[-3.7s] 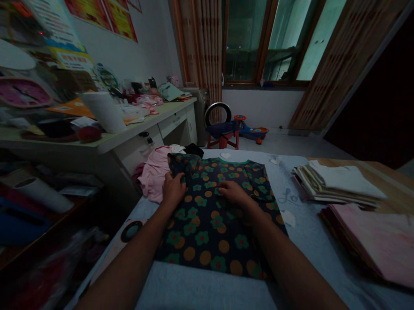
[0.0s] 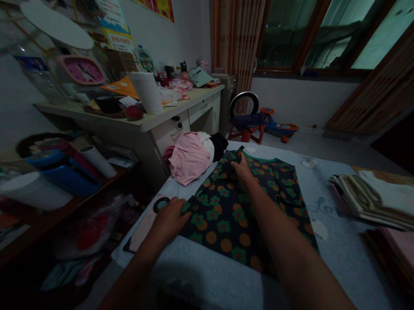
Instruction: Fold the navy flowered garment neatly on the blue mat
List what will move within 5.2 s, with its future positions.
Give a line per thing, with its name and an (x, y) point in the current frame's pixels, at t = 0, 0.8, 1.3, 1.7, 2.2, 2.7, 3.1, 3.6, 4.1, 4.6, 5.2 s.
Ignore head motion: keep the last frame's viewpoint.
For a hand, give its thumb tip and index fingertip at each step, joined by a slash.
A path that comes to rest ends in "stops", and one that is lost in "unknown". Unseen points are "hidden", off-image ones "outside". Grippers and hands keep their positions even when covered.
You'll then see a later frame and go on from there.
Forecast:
navy flowered garment: (249, 207) (258, 204) (260, 205) (261, 205) (262, 204) (263, 205) (263, 207) (263, 205) (260, 204) stops
left hand: (188, 213)/(187, 211) (230, 246)/(235, 231) (236, 258)/(241, 241) (225, 232)/(226, 210) (229, 244)/(230, 216) (230, 252)/(241, 232) (226, 260)/(241, 244) (225, 226)/(231, 216) (232, 200)/(234, 193) (241, 211)/(240, 195) (230, 205)/(235, 206)
right hand: (231, 162)/(236, 151) (251, 170)/(251, 162) unknown

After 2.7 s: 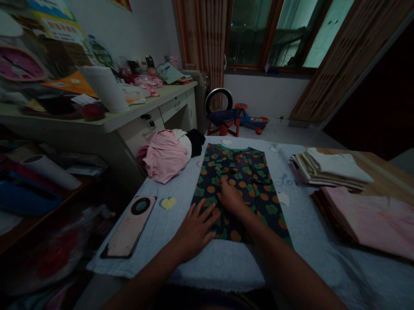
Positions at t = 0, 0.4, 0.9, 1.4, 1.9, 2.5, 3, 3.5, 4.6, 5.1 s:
left hand: (213, 233)/(221, 214) (209, 240)/(222, 223) (207, 212)/(211, 202) (212, 188)/(213, 182) (220, 197)/(219, 183) (210, 193)/(215, 193) (213, 194)/(213, 184) (220, 204)/(220, 191) (255, 172)/(257, 172) (259, 172)/(260, 166)
right hand: (221, 193)/(220, 184) (221, 199)/(223, 203) (219, 180)/(220, 184) (218, 172)/(223, 169) (226, 173)/(225, 168) (220, 181)/(220, 180) (221, 192)/(217, 185) (248, 201)/(250, 189) (259, 216)/(258, 210) (262, 215)/(260, 213)

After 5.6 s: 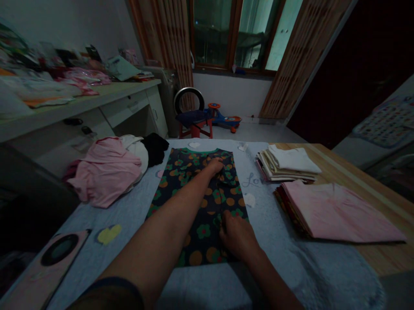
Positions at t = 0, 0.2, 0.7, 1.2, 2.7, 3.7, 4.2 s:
right hand: (225, 227)/(224, 223) (228, 226)/(224, 223) (228, 224)/(224, 223) (223, 224)/(220, 222) (239, 221)/(236, 205) (250, 253)/(245, 241) (252, 258)/(244, 246)

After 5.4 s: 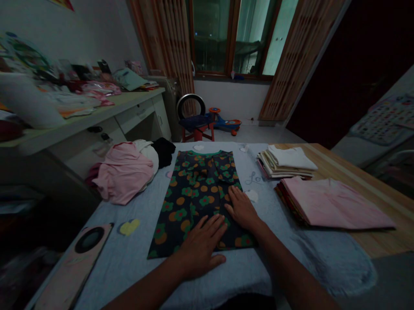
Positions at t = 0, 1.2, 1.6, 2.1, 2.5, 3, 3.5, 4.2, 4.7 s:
left hand: (222, 261)/(229, 228) (225, 192)/(227, 185) stops
right hand: (226, 205)/(227, 190) (224, 164)/(224, 159) (234, 155)/(231, 152) (233, 155)/(228, 156) (231, 155)/(230, 156) (230, 152)/(227, 154) (230, 154)/(231, 154) (226, 159)/(227, 157) (222, 163)/(225, 157)

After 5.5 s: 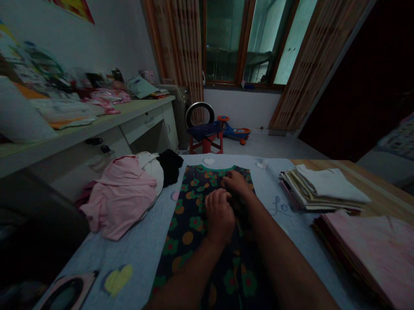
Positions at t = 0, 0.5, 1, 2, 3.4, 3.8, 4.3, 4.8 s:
left hand: (226, 205)/(230, 197) (215, 208)/(208, 190) unknown
right hand: (225, 178)/(226, 176) (215, 183)/(219, 175) (214, 185)/(217, 176) (215, 181)/(221, 165) (217, 185)/(213, 177) stops

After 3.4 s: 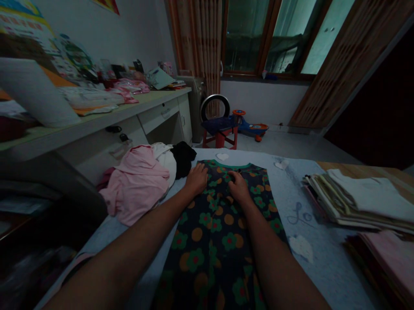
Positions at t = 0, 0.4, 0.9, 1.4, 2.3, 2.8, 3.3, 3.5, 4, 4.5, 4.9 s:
navy flowered garment: (228, 220) (229, 223) (229, 224) (231, 229) stops
left hand: (207, 176)/(207, 170) (214, 189)/(210, 177) (211, 177)/(208, 169) (205, 210)/(206, 195) (207, 219)/(212, 205) (207, 219)/(213, 206) (203, 218)/(212, 207) (200, 220)/(211, 213) (204, 227)/(207, 222) (201, 224)/(210, 211) (195, 226)/(206, 220)
right hand: (230, 182)/(226, 173) (231, 180)/(228, 172) (231, 181)/(227, 175) (231, 182)/(226, 175) (226, 188)/(222, 180) (223, 199)/(226, 177) unknown

